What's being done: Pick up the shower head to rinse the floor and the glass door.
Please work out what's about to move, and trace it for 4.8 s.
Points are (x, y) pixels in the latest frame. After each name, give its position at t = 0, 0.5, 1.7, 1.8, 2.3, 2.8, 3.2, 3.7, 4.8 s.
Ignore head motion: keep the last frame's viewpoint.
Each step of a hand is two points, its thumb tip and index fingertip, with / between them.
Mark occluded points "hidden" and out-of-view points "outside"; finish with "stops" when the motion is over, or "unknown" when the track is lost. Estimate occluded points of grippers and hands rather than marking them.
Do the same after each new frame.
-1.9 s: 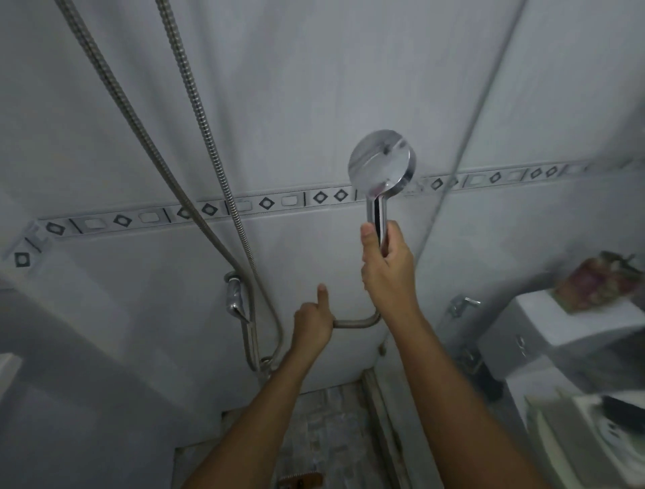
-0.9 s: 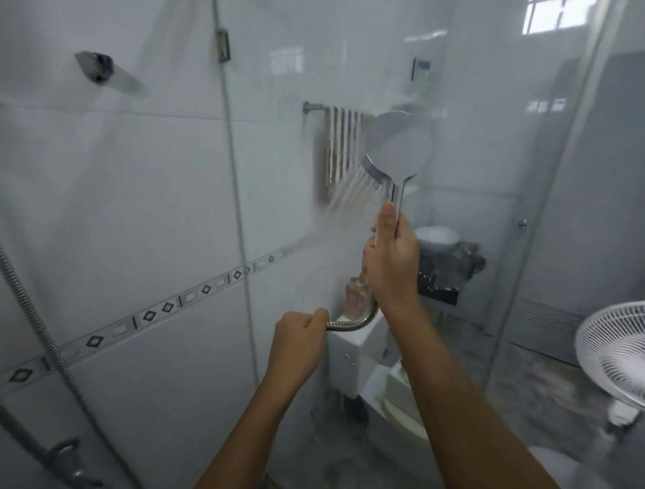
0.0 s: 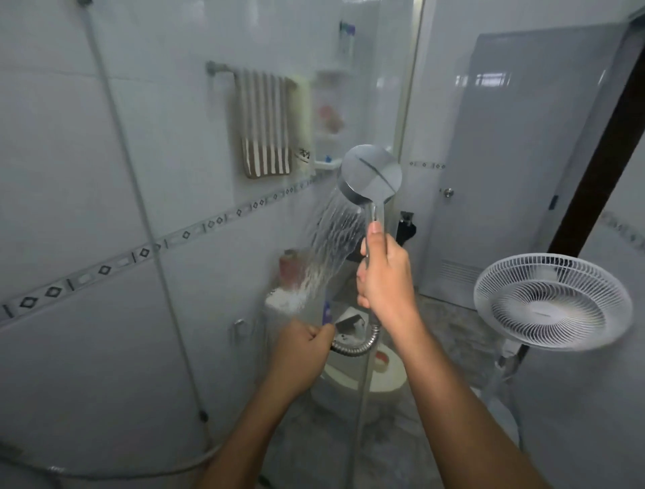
chrome handheld shower head: (372, 187) (396, 206) outside outside outside outside outside (167, 72) (360, 265)
flexible metal shower hose: (343, 348) (384, 377) (302, 64) (282, 60) (173, 33) (112, 48) (138, 137) (181, 240) (361, 430)
left hand: (327, 328)/(316, 352) (364, 353)/(357, 384) (274, 31)/(262, 62) (252, 29)/(242, 60) (140, 9)/(137, 40) (81, 29)/(71, 54) (115, 119)/(102, 142) (163, 226)/(147, 251) (341, 405)/(330, 444)
right hand: (376, 221)/(363, 254) (408, 241)/(396, 276) outside outside outside outside outside/(139, 32) (180, 107)/(183, 145) (370, 296)/(363, 328)

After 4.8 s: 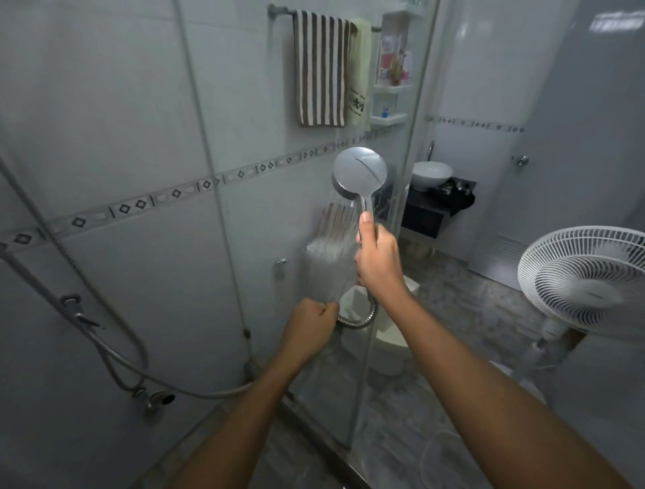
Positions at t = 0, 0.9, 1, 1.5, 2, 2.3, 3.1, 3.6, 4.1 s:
chrome handheld shower head: (361, 184) (313, 245) (292, 265) (205, 365) outside outside (237, 447) (306, 384) (316, 335)
flexible metal shower hose: (346, 323) (298, 363) (279, 381) outside outside outside outside outside (301, 447)
left hand: (333, 303)/(318, 326) (283, 347)/(271, 370) (267, 364)/(251, 386) outside outside outside outside outside (281, 438)/(284, 462)
right hand: (365, 212)/(358, 242) (315, 264)/(311, 293) (294, 282)/(292, 309) (214, 384)/(214, 413) outside outside (243, 474)/outside (309, 407)/(304, 434) (318, 355)/(312, 373)

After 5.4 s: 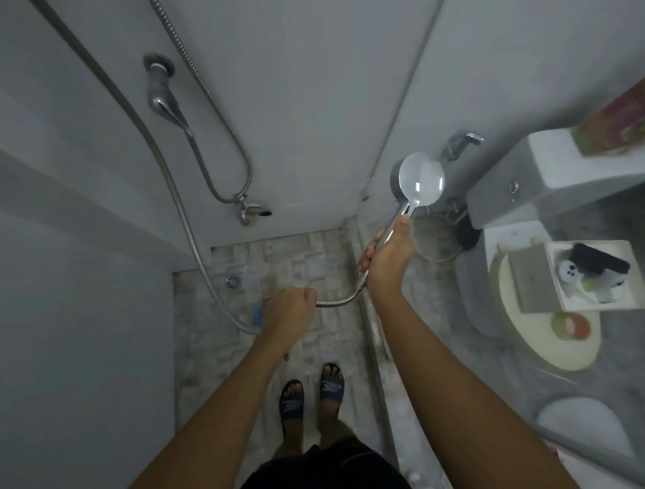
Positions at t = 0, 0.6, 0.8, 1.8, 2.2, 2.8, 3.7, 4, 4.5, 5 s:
chrome handheld shower head: (414, 191) (353, 189) (339, 197) (97, 332) (75, 376) (69, 365) (33, 275) (45, 272) (104, 256) (125, 225)
flexible metal shower hose: (326, 303) (292, 304) (274, 310) (71, 471) outside outside (12, 431) (22, 422) (58, 393) (69, 360)
left hand: (308, 287)/(303, 314) (270, 294)/(272, 318) (254, 301)/(253, 329) (38, 459)/outside outside outside outside outside (14, 387)/(25, 413) (32, 350)/(43, 381)
right hand: (404, 217)/(376, 239) (351, 209)/(329, 234) (336, 215)/(313, 238) (101, 355)/(84, 394) (79, 398)/(56, 442) (75, 385)/(47, 428) (41, 303)/(18, 338) (50, 301)/(31, 334) (97, 285)/(77, 310) (122, 253)/(95, 275)

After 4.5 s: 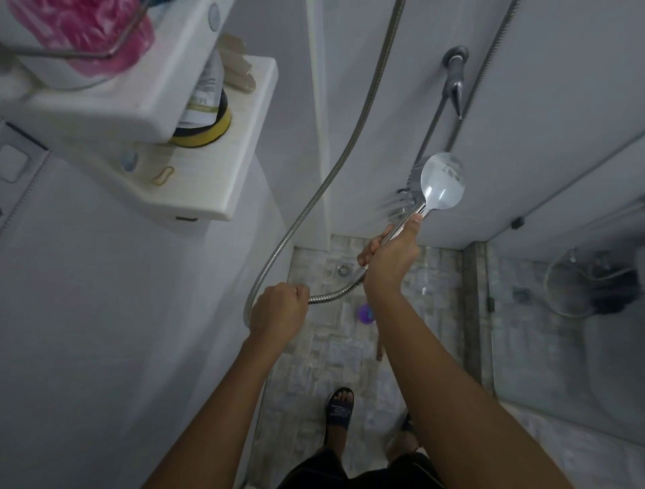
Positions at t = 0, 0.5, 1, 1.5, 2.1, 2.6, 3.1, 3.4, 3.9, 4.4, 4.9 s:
chrome handheld shower head: (434, 193) (472, 171) (533, 209) (587, 260) (594, 323) (524, 377) (443, 377) (428, 359) (467, 302) (466, 234) (406, 182)
flexible metal shower hose: (319, 298) (339, 274) (376, 287) (432, 330) (468, 397) (426, 453) (351, 485) (340, 481) (354, 430) (357, 362) (317, 302)
left hand: (296, 281)/(290, 305) (319, 256)/(315, 284) (358, 267)/(348, 293) (413, 307)/(407, 333) (444, 372)/(444, 403) (403, 423)/(403, 456) (328, 458)/outside (314, 454)/outside (324, 410)/(327, 447) (330, 345)/(332, 377) (294, 283)/(288, 310)
right hand: (415, 215)/(381, 233) (451, 194)/(412, 208) (509, 228)/(466, 237) (565, 276)/(521, 287) (573, 336)/(543, 350) (509, 389)/(484, 405) (434, 397)/(411, 424) (422, 386)/(396, 415) (453, 329)/(422, 354) (450, 263)/(421, 288) (394, 206)/(368, 232)

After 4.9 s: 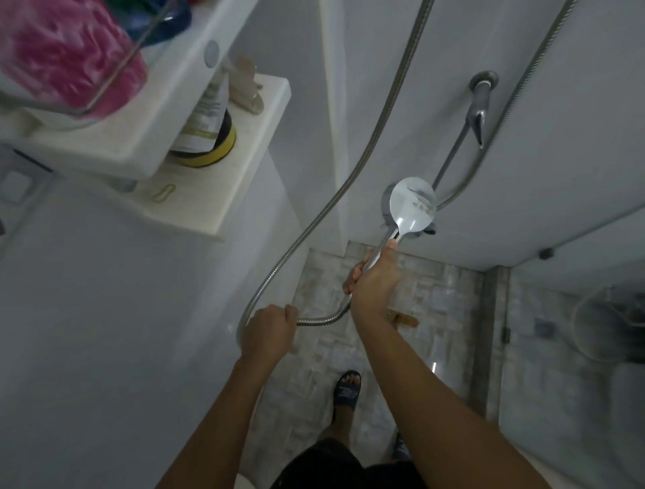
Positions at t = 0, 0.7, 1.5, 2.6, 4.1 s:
chrome handheld shower head: (406, 217) (372, 192) (371, 195) (594, 347) (415, 393)
flexible metal shower hose: (307, 322) (299, 308) (305, 310) (416, 389) outside
left hand: (286, 300)/(279, 325) (279, 287)/(272, 312) (287, 290)/(280, 312) (403, 361)/(388, 383) (297, 461)/outside
right hand: (391, 240)/(363, 262) (361, 219)/(341, 240) (357, 222)/(345, 248) (567, 362)/(517, 367) (403, 421)/(380, 452)

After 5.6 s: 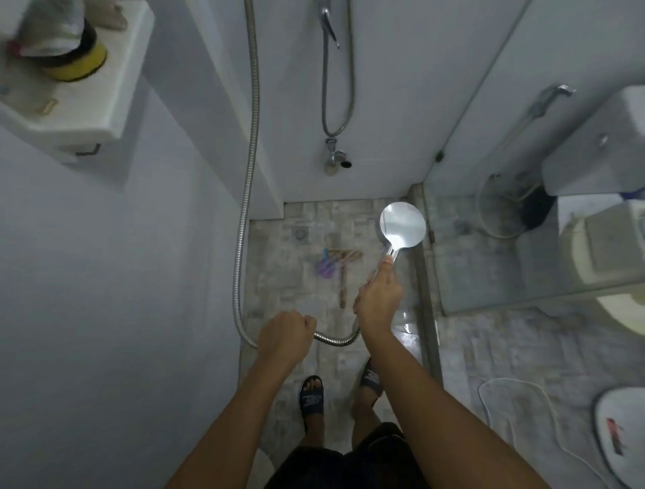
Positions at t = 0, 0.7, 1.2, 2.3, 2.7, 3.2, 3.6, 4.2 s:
chrome handheld shower head: (399, 235) (524, 146) (459, 39) outside outside outside hidden hidden
flexible metal shower hose: (324, 339) (410, 264) (364, 159) (349, 74) (352, 51) outside hidden hidden
chrome faucet lever: (329, 25) (329, 25) (329, 25) (328, 24) outside outside hidden hidden
left hand: (306, 315)/(300, 340) (397, 236)/(385, 256) (349, 131)/(339, 151) (331, 39)/(326, 67) (334, 13)/(327, 48) outside unknown
right hand: (388, 255)/(366, 281) (507, 176)/(480, 206) (445, 68)/(420, 95) outside/(400, 2) outside outside unknown

